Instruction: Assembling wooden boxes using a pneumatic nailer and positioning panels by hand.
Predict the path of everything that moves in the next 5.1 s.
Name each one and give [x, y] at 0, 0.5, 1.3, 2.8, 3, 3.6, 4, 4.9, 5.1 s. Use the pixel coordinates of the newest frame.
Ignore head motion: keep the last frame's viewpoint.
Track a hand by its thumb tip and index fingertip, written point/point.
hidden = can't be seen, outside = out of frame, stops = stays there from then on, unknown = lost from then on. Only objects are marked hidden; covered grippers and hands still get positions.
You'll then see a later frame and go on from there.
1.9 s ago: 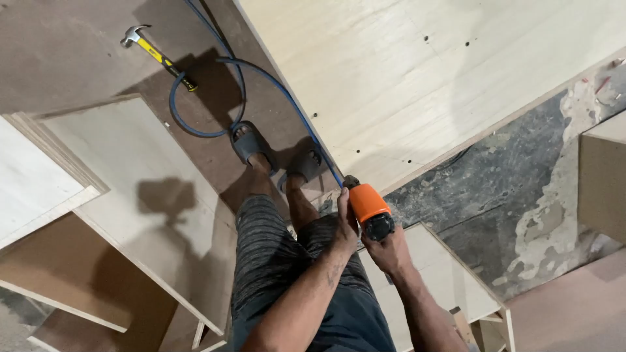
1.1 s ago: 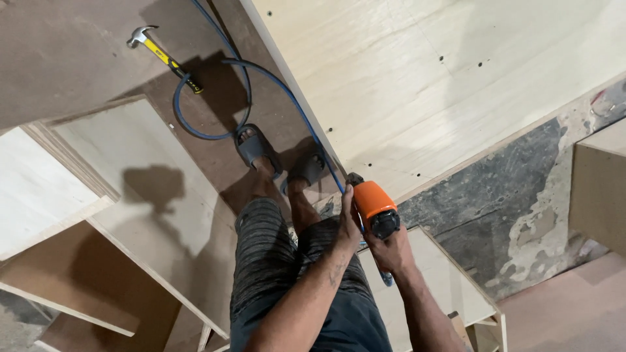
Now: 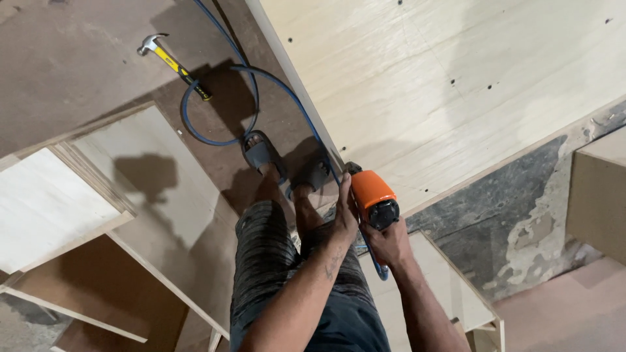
orange pneumatic nailer: [374, 198] [371, 188] [356, 166] [323, 94] [324, 89] [316, 71] [317, 64] [293, 7] outside
left hand: [360, 190]/[358, 171] [347, 149]/[350, 156] [337, 135]/[341, 139] [305, 82]/[310, 92] [302, 74]/[307, 83] [288, 55]/[314, 73] [276, 31]/[286, 48] outside outside
right hand: [360, 216]/[374, 235] [358, 206]/[365, 220] [344, 190]/[351, 200] [312, 127]/[314, 137] [308, 121]/[312, 125] [301, 110]/[305, 116] [296, 103]/[305, 103] [270, 52]/[282, 51] [267, 40]/[277, 38]

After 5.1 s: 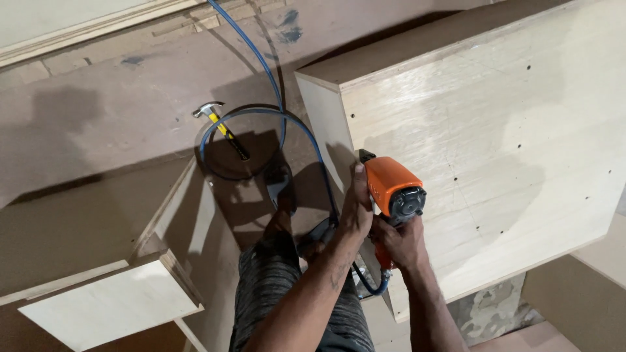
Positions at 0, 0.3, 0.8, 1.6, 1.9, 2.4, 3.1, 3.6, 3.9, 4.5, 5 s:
orange pneumatic nailer: [392, 188] [392, 177] [389, 163] [388, 155] [385, 145] [383, 133] [384, 319] outside outside outside [458, 341]
left hand: [365, 164]/[364, 161] [362, 150]/[357, 153] [355, 138]/[360, 142] [359, 137]/[354, 123] [359, 138]/[355, 120] [348, 106]/[347, 105] [190, 209]/[178, 204] [293, 218]/[280, 212] [299, 212]/[274, 210] [413, 338]/[409, 350] [410, 326]/[393, 311]
right hand: [372, 221]/[377, 217] [371, 208]/[374, 219] [373, 191]/[379, 198] [358, 186]/[361, 191] [356, 175]/[357, 183] [351, 164]/[353, 170] [366, 348]/[371, 345] outside outside outside [474, 341]/[470, 344]

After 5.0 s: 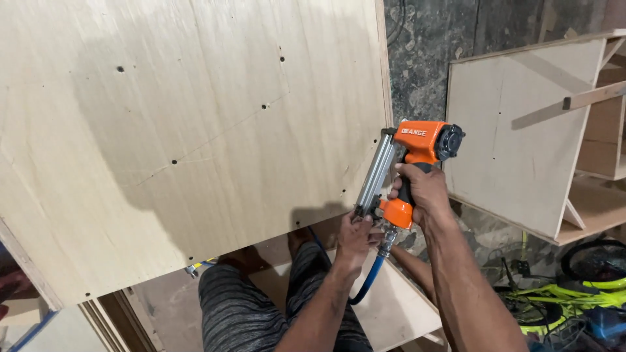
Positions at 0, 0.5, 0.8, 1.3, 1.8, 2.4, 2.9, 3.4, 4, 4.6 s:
orange pneumatic nailer: [411, 161] [409, 164] [402, 174] [395, 184] [387, 196] [375, 213] [367, 226] [355, 240] [348, 252] [293, 186]
left hand: [369, 215]/[359, 212] [366, 218]/[359, 216] [361, 227]/[353, 225] [356, 235]/[348, 231] [347, 246]/[342, 242] [337, 261]/[333, 255] [329, 273]/[326, 268] [322, 285]/[320, 278] [317, 295]/[311, 288] outside
right hand: [394, 166]/[401, 169] [390, 169]/[397, 173] [381, 181]/[388, 186] [376, 192]/[381, 194] [367, 204]/[372, 205] [354, 223]/[359, 227] [344, 236]/[350, 241] [334, 254]/[337, 255] [324, 268]/[328, 272] [279, 193]/[288, 192]

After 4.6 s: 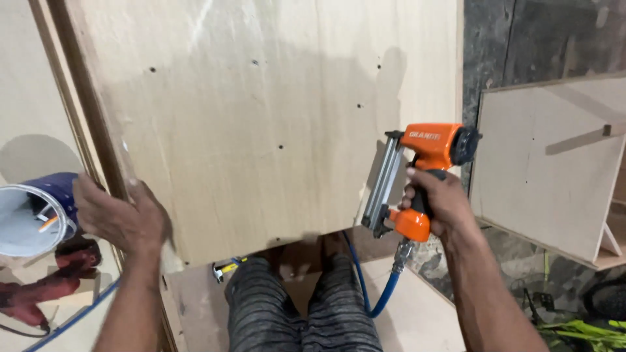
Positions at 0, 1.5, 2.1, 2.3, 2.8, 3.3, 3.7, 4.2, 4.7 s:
orange pneumatic nailer: [421, 166] [387, 104] [387, 89] [380, 93] [368, 98] [349, 109] [336, 115] [315, 130] [299, 147]
left hand: [130, 181]/[79, 175] [130, 146]/[115, 148] [131, 143]/[111, 141] [129, 143]/[115, 144] [127, 142]/[114, 139] [124, 141]/[110, 135] [121, 140]/[111, 138] [125, 144]/[121, 142] [125, 145]/[121, 141]
right hand: [406, 172]/[413, 172] [373, 107]/[376, 108] [370, 95]/[376, 98] [363, 98]/[368, 99] [352, 104]/[356, 106] [334, 113]/[338, 115] [320, 120]/[325, 123] [295, 133]/[304, 136] [279, 151]/[288, 151]

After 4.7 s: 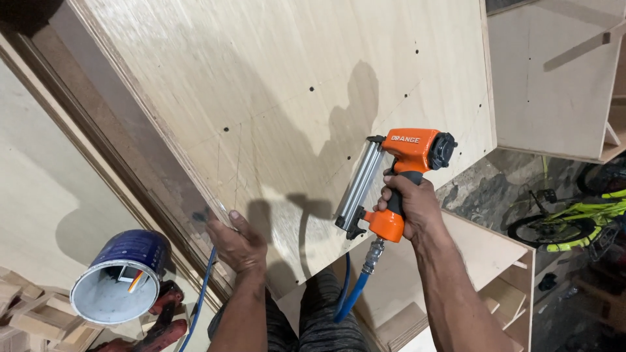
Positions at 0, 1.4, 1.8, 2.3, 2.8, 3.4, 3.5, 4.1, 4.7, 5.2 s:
orange pneumatic nailer: [399, 171] [371, 209] [370, 147] [366, 104] [355, 112] [337, 122] [334, 124] [311, 135] [290, 146] [278, 151]
left hand: [233, 213]/[218, 208] [232, 216]/[218, 211] [231, 215]/[222, 214] [227, 213]/[226, 215] [234, 212]/[220, 209] [229, 212]/[210, 205] stops
right hand: [384, 181]/[385, 175] [357, 223]/[357, 217] [359, 166]/[362, 164] [351, 120]/[353, 114] [339, 129]/[342, 123] [324, 143]/[327, 142] [321, 142]/[326, 143] [301, 157]/[304, 158] [284, 169]/[281, 171] [270, 180]/[269, 176]

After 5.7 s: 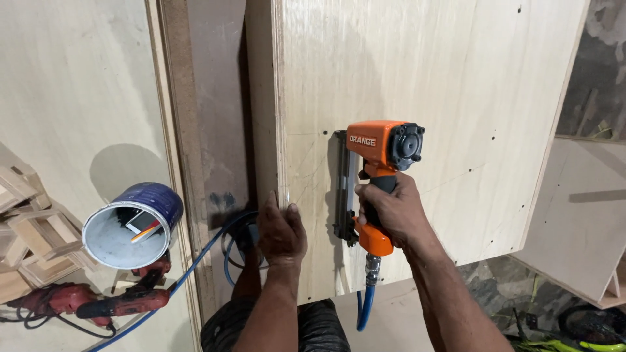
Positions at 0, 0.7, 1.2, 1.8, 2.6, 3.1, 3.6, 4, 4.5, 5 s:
orange pneumatic nailer: [376, 170] [344, 172] [329, 171] [345, 181] [339, 195] [328, 209] [325, 222] [332, 226] [500, 218] outside
left hand: [292, 206]/[273, 191] [291, 206]/[271, 192] [288, 204]/[269, 192] [289, 207]/[270, 193] [288, 211]/[270, 192] [287, 211]/[268, 191] [285, 206]/[264, 195] [289, 214]/[272, 193] [292, 209]/[270, 193] [345, 203]/[307, 201]
right hand: [358, 190]/[357, 186] [326, 196]/[329, 203] [312, 196]/[314, 204] [325, 201]/[329, 215] [323, 219]/[324, 228] [312, 235]/[313, 247] [314, 248]/[313, 256] [322, 250]/[332, 256] [487, 231]/[490, 232] outside

